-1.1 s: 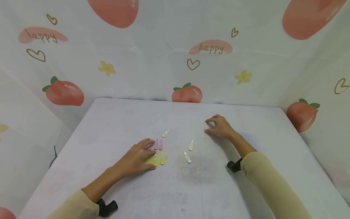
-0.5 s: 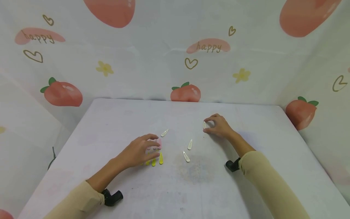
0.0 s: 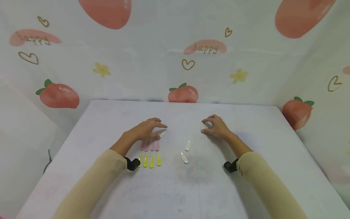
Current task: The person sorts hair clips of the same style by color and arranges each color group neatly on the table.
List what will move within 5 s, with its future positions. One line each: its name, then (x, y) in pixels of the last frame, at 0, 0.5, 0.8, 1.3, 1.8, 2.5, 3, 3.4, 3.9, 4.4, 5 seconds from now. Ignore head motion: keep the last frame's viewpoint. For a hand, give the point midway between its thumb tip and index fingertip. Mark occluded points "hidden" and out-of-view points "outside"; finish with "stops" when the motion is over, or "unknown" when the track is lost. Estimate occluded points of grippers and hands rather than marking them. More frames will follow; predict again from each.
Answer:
white snap hair clip: (163, 133) (163, 133) (163, 133) (169, 143) (170, 144) hidden hidden (170, 144) hidden hidden hidden
white snap hair clip: (184, 158) (184, 158) (184, 158) (184, 158) (184, 158) (184, 158) (182, 154) (176, 145) (176, 143) hidden hidden
white snap hair clip: (188, 146) (188, 146) (188, 146) (188, 146) (188, 146) (188, 146) (188, 146) (188, 146) (188, 146) (188, 146) (180, 143)
left hand: (160, 133) (161, 134) (162, 134) (168, 144) (169, 146) (182, 161) (180, 156) (175, 146) (177, 144) (188, 147) (181, 145)

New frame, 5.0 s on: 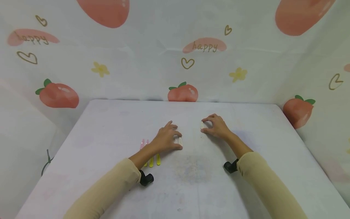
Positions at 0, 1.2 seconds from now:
white snap hair clip: (202, 126) (188, 145)
right hand: (201, 126) (187, 146)

